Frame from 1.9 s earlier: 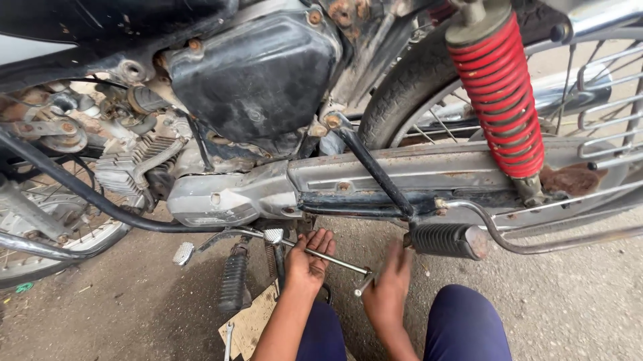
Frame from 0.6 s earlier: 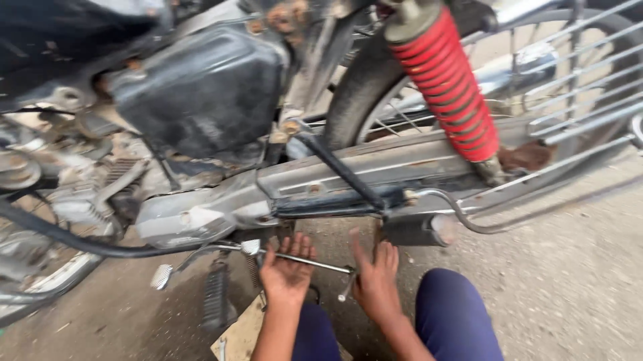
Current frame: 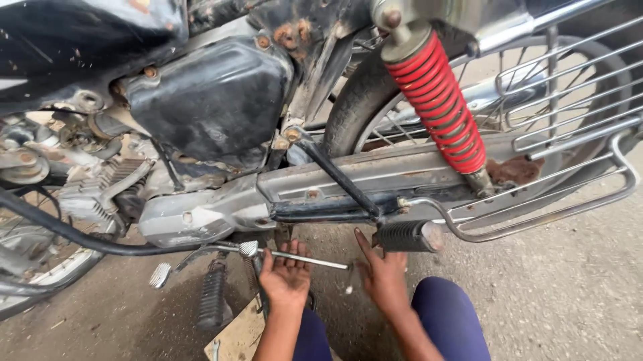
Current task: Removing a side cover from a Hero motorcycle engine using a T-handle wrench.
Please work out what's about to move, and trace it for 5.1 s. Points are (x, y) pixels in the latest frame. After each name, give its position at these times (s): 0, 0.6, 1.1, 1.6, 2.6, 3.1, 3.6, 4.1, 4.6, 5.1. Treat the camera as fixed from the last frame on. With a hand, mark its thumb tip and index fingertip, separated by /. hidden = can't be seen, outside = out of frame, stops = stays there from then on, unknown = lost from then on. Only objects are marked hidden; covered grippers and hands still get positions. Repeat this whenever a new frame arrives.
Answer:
T-handle socket wrench: (301, 259) (297, 260) (290, 255) (293, 254) (298, 258) (301, 258) (294, 252) (295, 252) (298, 247) (301, 244)
left hand: (265, 250)/(285, 246) (267, 254)/(294, 247) (262, 253)/(290, 244) (268, 255)/(291, 246) (278, 258)/(287, 253) (282, 261)/(290, 255) (277, 258)/(284, 249) (286, 252)/(285, 248) (285, 246)/(290, 243) (290, 244)/(301, 245)
right hand: (344, 266)/(356, 235) (338, 279)/(324, 252) (336, 277)/(344, 243) (369, 263)/(359, 261) (355, 261)/(353, 253) (358, 260)/(364, 250) (348, 265)/(344, 253) (357, 275)/(364, 241) (344, 253)/(347, 241) (342, 279)/(340, 236)

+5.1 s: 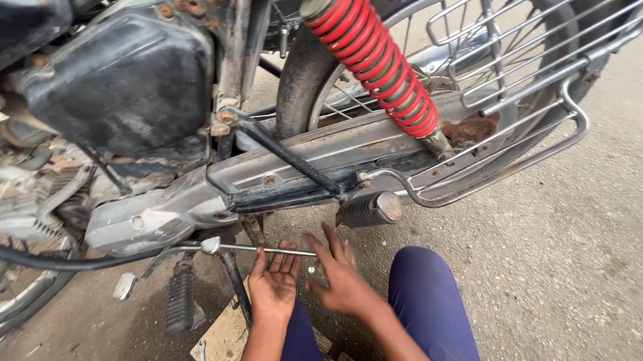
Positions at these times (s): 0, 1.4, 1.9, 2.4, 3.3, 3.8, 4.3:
T-handle socket wrench: (271, 250) (266, 263) (262, 267) (267, 263) (266, 275) (313, 313) (316, 304)
left hand: (260, 250)/(272, 249) (244, 256)/(258, 254) (240, 264)/(255, 261) (241, 257)/(258, 255) (255, 269)/(261, 260) (325, 317)/(336, 314) (276, 335)/(279, 328)
right hand: (318, 280)/(311, 236) (345, 246)/(333, 264) (352, 252)/(356, 258) (346, 259)/(341, 240) (327, 268)/(323, 240) (316, 287)/(320, 259) (258, 256)/(251, 247)

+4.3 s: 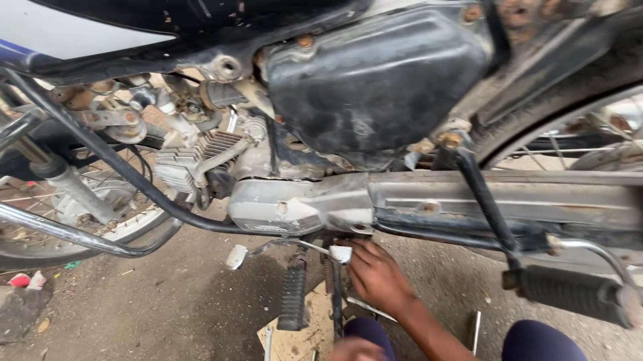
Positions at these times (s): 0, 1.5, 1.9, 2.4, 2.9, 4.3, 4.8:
small bolt: hidden hidden hidden hidden (389, 317) (436, 356) hidden
left hand: (345, 346)/(348, 340) (300, 268)/(289, 257) (298, 272)/(287, 261) (288, 275)/(281, 261) (308, 272)/(284, 279) (341, 244)/(324, 250) (290, 294)/(267, 290)
right hand: (355, 266)/(350, 254) (336, 275)/(316, 254) (335, 278)/(317, 256) (328, 279)/(324, 261) (414, 326)/(411, 308) unknown

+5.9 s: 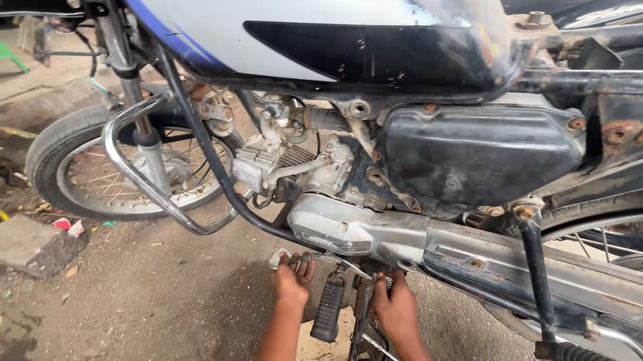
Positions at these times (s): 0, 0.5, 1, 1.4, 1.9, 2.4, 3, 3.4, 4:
heel-toe gear shift lever: (332, 259) (313, 263) (314, 267) (309, 266) (319, 261) (311, 267) (310, 271) (314, 283) (312, 278)
left hand: (280, 254)/(289, 254) (280, 255)/(293, 257) (284, 257)/(294, 256) (283, 259)/(303, 260) (296, 248)/(308, 248) (292, 257)/(306, 264) (294, 261)/(300, 262) (289, 270)/(291, 274) (293, 272)/(294, 275)
right hand: (377, 276)/(380, 281) (354, 280)/(356, 287) (356, 278)/(361, 289) (351, 280)/(354, 297) (351, 287)/(351, 289) (349, 288)/(348, 286) (344, 292)/(351, 296) (337, 305)/(340, 294) (335, 306)/(349, 307)

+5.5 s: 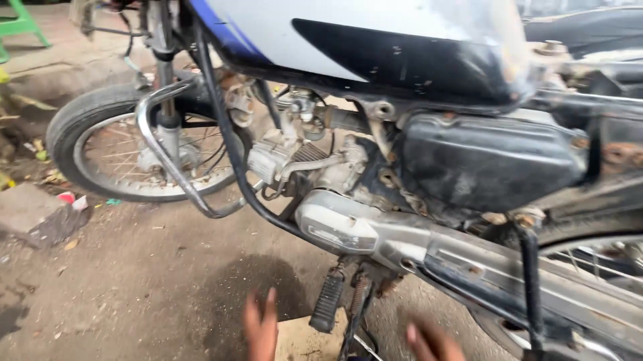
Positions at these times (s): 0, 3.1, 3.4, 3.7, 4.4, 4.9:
silver engine side cover: (362, 229) hidden (205, 296) stops

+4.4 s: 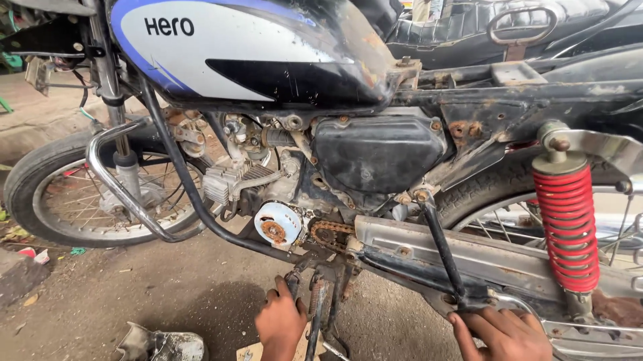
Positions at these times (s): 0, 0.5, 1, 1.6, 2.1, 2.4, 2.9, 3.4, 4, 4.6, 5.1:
T-handle socket wrench: (339, 353) (339, 353) (339, 353) (339, 353) (339, 353) (339, 353) outside outside outside outside outside
left hand: (300, 304)/(274, 277) (306, 307)/(284, 277) (301, 294)/(294, 282) (313, 306)/(293, 288) (347, 301)/(326, 311) (327, 294)/(313, 298) (314, 298)/(300, 290) (294, 297)/(278, 288) (282, 296)/(266, 288) stops
right hand: (453, 314)/(466, 319) (470, 317)/(485, 343) (525, 328)/(525, 327) (523, 284)/(540, 297) outside outside outside outside outside outside outside/(360, 356)

